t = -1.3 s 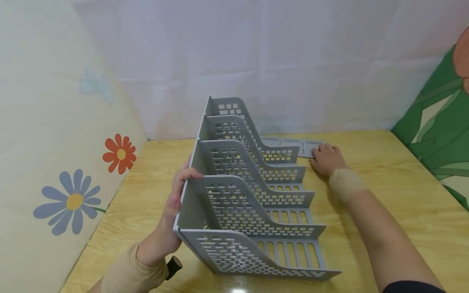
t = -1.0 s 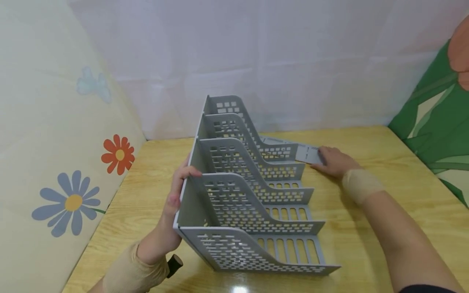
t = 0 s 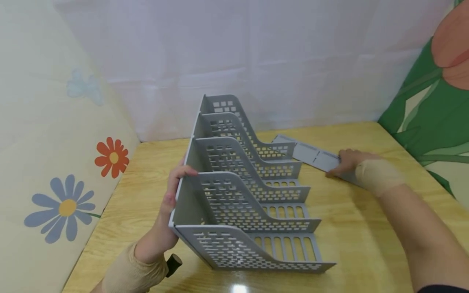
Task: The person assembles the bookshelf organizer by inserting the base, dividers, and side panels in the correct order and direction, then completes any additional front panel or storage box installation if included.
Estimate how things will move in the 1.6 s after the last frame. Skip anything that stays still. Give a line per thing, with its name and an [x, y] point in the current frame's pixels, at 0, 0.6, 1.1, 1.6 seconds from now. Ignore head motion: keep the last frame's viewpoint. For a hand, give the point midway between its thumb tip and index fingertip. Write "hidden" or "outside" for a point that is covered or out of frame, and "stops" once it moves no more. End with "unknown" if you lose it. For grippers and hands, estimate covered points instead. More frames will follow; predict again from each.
long gray front panel: [309, 152] [336, 155] [361, 164] hidden

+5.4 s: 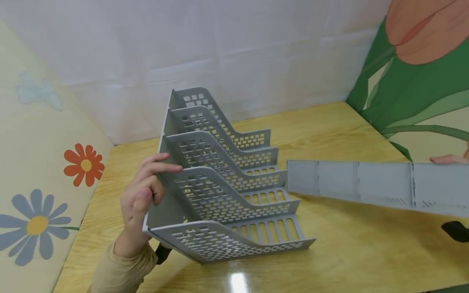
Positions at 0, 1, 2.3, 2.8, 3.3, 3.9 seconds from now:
long gray front panel: hidden hidden [311, 165] [310, 164] [307, 166] [301, 167]

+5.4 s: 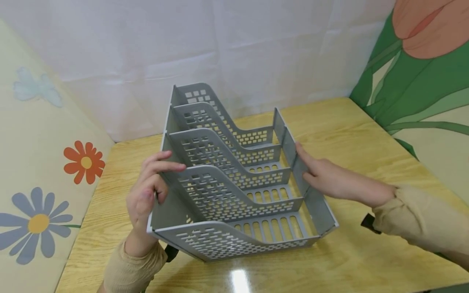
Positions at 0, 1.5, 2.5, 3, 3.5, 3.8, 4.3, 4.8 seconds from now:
right hand: [309, 157] [292, 126] [287, 121] [285, 123] [285, 126] [283, 132] [282, 133] [276, 119]

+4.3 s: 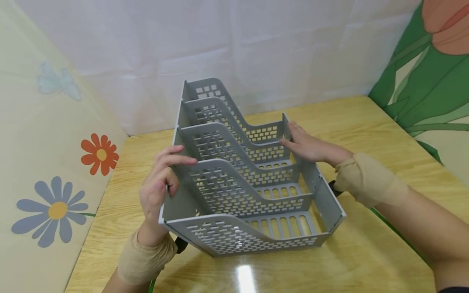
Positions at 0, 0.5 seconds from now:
right hand: [293, 130] [287, 115]

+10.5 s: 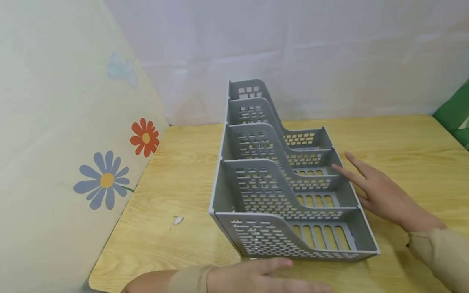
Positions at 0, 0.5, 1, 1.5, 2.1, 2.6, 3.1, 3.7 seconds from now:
gray slotted bookshelf organizer: [276, 175] [274, 169] [281, 159] [284, 156] [287, 146] [287, 132] [284, 121] [283, 117]
long gray front panel: [346, 183] [346, 191] [321, 217] [302, 221] [292, 206] [287, 189] [285, 172] [284, 167]
right hand: [351, 178] [352, 189] [332, 216] [352, 209] [345, 207] [339, 194] [335, 175] [332, 168]

